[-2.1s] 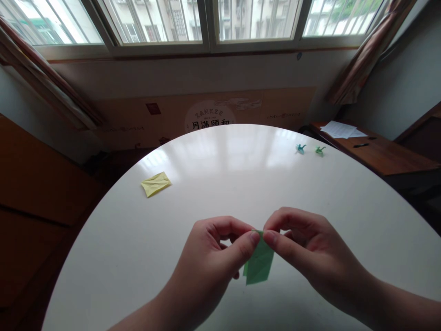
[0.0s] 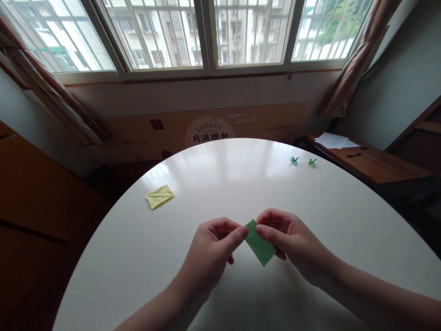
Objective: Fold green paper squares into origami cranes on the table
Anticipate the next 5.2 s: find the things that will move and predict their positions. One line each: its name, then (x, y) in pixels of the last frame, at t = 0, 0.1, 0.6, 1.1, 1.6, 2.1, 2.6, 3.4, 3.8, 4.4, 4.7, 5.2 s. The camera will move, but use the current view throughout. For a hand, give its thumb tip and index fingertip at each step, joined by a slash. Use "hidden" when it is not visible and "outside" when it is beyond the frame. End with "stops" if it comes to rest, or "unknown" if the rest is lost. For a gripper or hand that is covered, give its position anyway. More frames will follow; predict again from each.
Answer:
folded green paper: (260, 243) (261, 244) (250, 242) (236, 222) (253, 243) (255, 249) (260, 243) (253, 228) (252, 245) (265, 264) (265, 267) (252, 250)
left hand: (253, 228)/(250, 241) (254, 229)/(251, 241) (247, 225)/(245, 234) (228, 207)/(226, 216) (249, 232)/(246, 243) (258, 234)/(253, 249) (262, 250)/(256, 262) (255, 235)/(252, 242) (250, 233)/(243, 240) (256, 244)/(252, 259) (255, 243)/(251, 259) (248, 232)/(245, 245)
right hand: (253, 232)/(256, 234) (253, 231)/(258, 235) (249, 238)/(253, 242) (257, 219)/(260, 227) (256, 245)/(255, 245) (253, 231)/(264, 249) (257, 221)/(266, 242) (250, 232)/(256, 246) (248, 243)/(252, 247) (251, 253)/(257, 252) (257, 254)/(260, 254) (268, 253)/(270, 256)

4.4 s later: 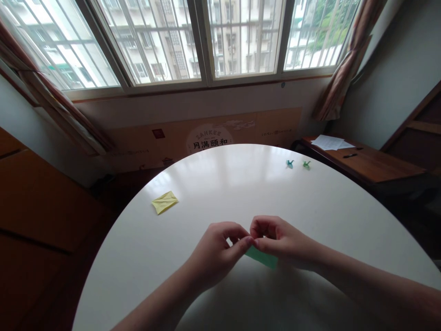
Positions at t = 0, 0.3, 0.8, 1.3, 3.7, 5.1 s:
folded green paper: (262, 256) (262, 258) (251, 244) (245, 224) (259, 204) (263, 206)
left hand: (254, 239)/(251, 252) (253, 238)/(250, 253) (246, 229)/(245, 240) (236, 214)/(236, 224) unknown
right hand: (250, 247)/(255, 246) (255, 248)/(258, 248) (265, 247)/(267, 249) (256, 219)/(253, 220) (264, 197)/(264, 201) (269, 201)/(269, 207)

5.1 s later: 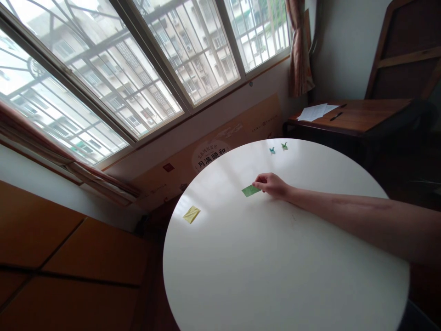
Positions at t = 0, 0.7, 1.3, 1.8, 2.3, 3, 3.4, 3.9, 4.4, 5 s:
folded green paper: (252, 189) (250, 192) (243, 202) (245, 213) (250, 219) (250, 219) (254, 220) stops
right hand: (254, 184)/(257, 188) (252, 187)/(255, 192) (247, 194)/(245, 194) (251, 215)/(252, 218) (260, 223)/(258, 226) (257, 223)/(256, 225) (260, 225)/(259, 227) (257, 221)/(261, 223) stops

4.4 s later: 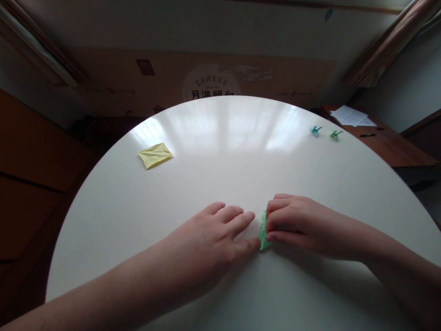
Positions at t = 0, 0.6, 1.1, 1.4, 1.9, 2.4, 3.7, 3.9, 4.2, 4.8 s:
left hand: (241, 251)/(260, 243) (242, 250)/(256, 246) (242, 249)/(252, 250) (236, 244)/(245, 249) (238, 249)/(250, 251) (238, 253)/(247, 259) (234, 244)/(257, 255) (238, 245)/(254, 251) (236, 244)/(259, 250) (235, 243)/(264, 250)
right hand: (268, 237)/(275, 244) (267, 232)/(280, 243) (267, 232)/(276, 243) (267, 230)/(277, 243) (267, 230)/(277, 243) (266, 229)/(276, 242) (265, 230)/(274, 241) (265, 230)/(274, 241) (266, 228)/(282, 235) (267, 234)/(282, 237)

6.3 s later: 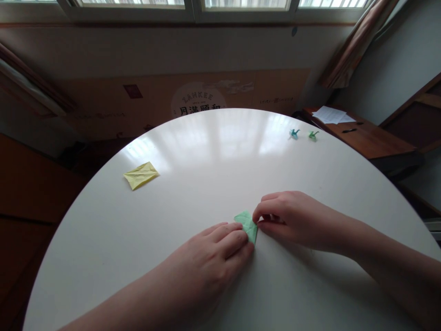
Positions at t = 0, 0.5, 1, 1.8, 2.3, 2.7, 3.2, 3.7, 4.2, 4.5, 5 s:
folded green paper: (247, 226) (246, 227) (250, 232) (248, 233) (252, 233) (251, 234) (242, 228) (242, 230) (244, 231) (242, 230) (245, 235)
left hand: (241, 267)/(259, 254) (242, 267)/(257, 259) (235, 257)/(257, 257) (237, 261)/(258, 256) (239, 264)/(255, 257) (235, 264)/(257, 258) (250, 277)/(254, 243) (240, 266)/(248, 245) (241, 270)/(250, 243) (240, 268)/(249, 245) (238, 271)/(246, 259)
right hand: (263, 224)/(260, 231) (259, 227)/(259, 235) (260, 234)/(267, 242) (256, 236)/(265, 241) (263, 238)/(255, 232) (264, 229)/(255, 227) (264, 233)/(259, 238) (261, 234)/(261, 246) (270, 233)/(278, 251) (260, 232)/(267, 246) (250, 217)/(248, 227)

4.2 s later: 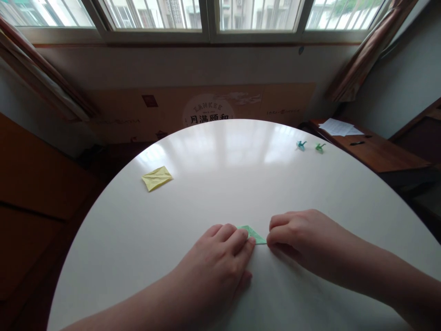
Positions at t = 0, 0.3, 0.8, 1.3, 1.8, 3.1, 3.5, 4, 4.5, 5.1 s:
folded green paper: (253, 235) (251, 234) (254, 238) (267, 257) (267, 251) (267, 225) (260, 219) (257, 213) (256, 235) (264, 250)
left hand: (250, 272)/(258, 247) (249, 270)/(257, 249) (248, 273)/(255, 262) (254, 258)/(257, 263) (260, 248)/(259, 259) (261, 214)/(259, 197) (251, 217)/(250, 206) (245, 214)/(249, 213) (243, 221)/(253, 225) (250, 247)/(273, 260)
right hand: (278, 238)/(286, 256) (269, 237)/(275, 251) (259, 222)/(257, 232) (275, 190)/(267, 189) (281, 189)/(272, 188) (259, 223)/(261, 225) (261, 216)/(254, 205) (283, 218)/(262, 215) (269, 245)/(262, 252) (274, 261)/(264, 261)

